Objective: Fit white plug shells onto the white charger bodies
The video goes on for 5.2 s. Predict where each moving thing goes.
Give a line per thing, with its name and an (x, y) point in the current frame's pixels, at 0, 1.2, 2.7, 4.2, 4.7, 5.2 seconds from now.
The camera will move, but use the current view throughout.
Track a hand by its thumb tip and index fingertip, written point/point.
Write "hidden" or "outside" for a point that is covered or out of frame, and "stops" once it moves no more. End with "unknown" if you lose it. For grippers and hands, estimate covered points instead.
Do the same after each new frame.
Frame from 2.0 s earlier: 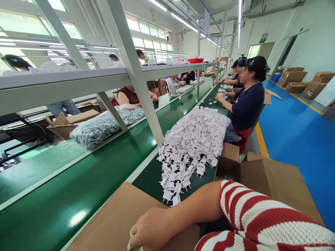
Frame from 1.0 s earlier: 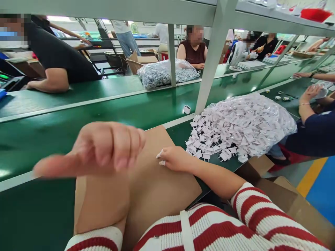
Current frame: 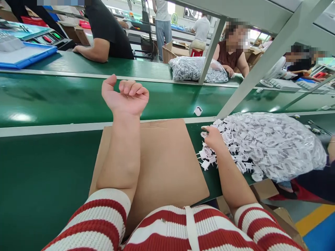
white charger body: (198, 111) (177, 109) (173, 150) (152, 108) (157, 107) (219, 99)
white plug shell: hidden (223, 126) (157, 151) (157, 104) (161, 101) (222, 91)
left hand: (108, 72)/(118, 89) (187, 112)/(181, 106) (179, 153)/(173, 152) (155, 112)/(150, 111) (160, 120)/(149, 109) (177, 145)/(179, 144)
right hand: (207, 138)/(201, 128) (202, 120)/(201, 122) (176, 148)/(172, 144) (173, 154)/(173, 136) (168, 160)/(169, 147) (169, 158)/(170, 153)

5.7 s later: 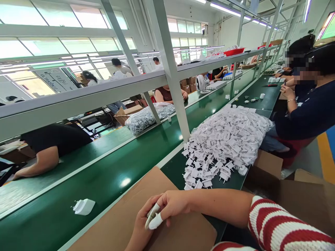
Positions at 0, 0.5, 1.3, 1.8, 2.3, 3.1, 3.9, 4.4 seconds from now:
left hand: (163, 211)/(164, 199) (161, 206)/(162, 202) (156, 205)/(159, 199) (157, 206)/(159, 200) (158, 206)/(161, 202) (153, 203)/(155, 200) (161, 200)/(163, 198) (161, 202)/(163, 199)
right hand: (151, 233)/(149, 227) (156, 210)/(156, 207) (158, 202)/(154, 201) (152, 210)/(152, 210) (155, 210)/(153, 211) (161, 201)/(155, 202) (165, 190)/(161, 185) (171, 189)/(166, 182)

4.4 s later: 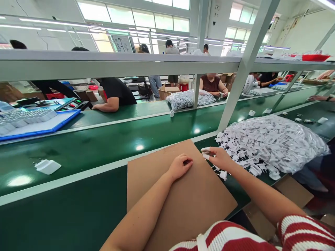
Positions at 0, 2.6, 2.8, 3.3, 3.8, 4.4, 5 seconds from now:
left hand: (193, 163)/(193, 162) (193, 164)/(194, 164) (193, 164)/(194, 164) (193, 164)/(193, 164) (193, 164)/(193, 164) (194, 164)/(193, 163) (234, 140)/(231, 141)
right hand: (205, 157)/(201, 152) (243, 142)/(246, 136) (244, 146)/(246, 141) (248, 149)/(245, 144) (242, 149)/(241, 145) (248, 141)/(243, 137) (246, 130)/(242, 132)

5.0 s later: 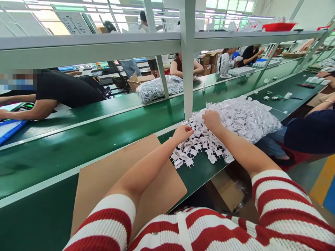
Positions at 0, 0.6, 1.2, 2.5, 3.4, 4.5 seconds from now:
white charger body: (182, 110) (182, 110) (182, 110) (182, 110) (147, 125) (134, 168)
white plug shell: hidden hidden hidden hidden (159, 139) (133, 163)
clear plastic strip: hidden (196, 116) hidden (185, 173) stops
left hand: (194, 130)/(192, 131) (196, 125)/(194, 127) (188, 131)/(186, 134) (152, 159)/(153, 155) (150, 127)/(149, 127) (153, 175)/(151, 161)
right hand: (207, 118)/(204, 120) (207, 113)/(204, 112) (212, 110)/(209, 109) (180, 135)/(178, 132) (171, 143)/(167, 140) (149, 162)/(151, 154)

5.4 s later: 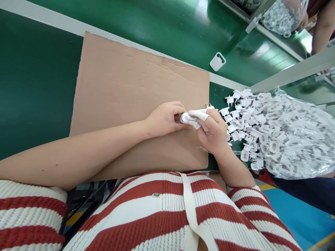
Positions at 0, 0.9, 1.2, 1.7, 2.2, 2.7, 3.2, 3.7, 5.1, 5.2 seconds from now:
white charger body: (179, 119) (207, 119) (196, 7) hidden hidden hidden hidden hidden hidden hidden
white plug shell: (185, 118) (196, 105) hidden hidden hidden hidden hidden hidden hidden hidden
white charger body: (217, 61) (217, 61) (217, 61) (207, 43) (197, 118) (196, 118) (185, 119) (185, 119) hidden hidden
white plug shell: hidden (216, 112) (211, 111) (227, 104) (222, 105) (205, 110) (192, 118) (191, 118) (283, 123) (285, 123)
left hand: (194, 127)/(186, 123) (192, 115)/(187, 106) (166, 39)/(157, 27) (188, 56)/(187, 30) (195, 124)/(196, 115) (196, 129)/(197, 101) (196, 124)/(196, 121) (195, 124)/(194, 123) (247, 131)/(313, 109) unknown
right hand: (196, 121)/(190, 112) (216, 110)/(214, 99) (209, 114)/(211, 103) (227, 104)/(226, 100) (224, 108)/(221, 101) (207, 112)/(209, 106) (203, 121)/(195, 112) (203, 120)/(192, 114) (222, 114)/(215, 106) (223, 114)/(215, 106)

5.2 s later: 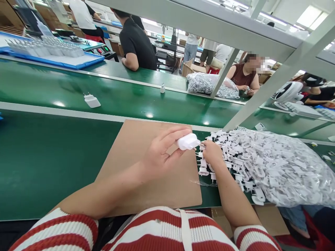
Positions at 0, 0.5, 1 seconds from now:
white charger body: (185, 143) (185, 141) (179, 149)
white plug shell: (194, 140) (189, 135) (185, 148)
left hand: (187, 147)/(193, 134) (191, 145)/(190, 142) (181, 142)/(185, 147)
right hand: (207, 149)/(201, 145) (199, 146)/(197, 135) (189, 157)/(183, 142)

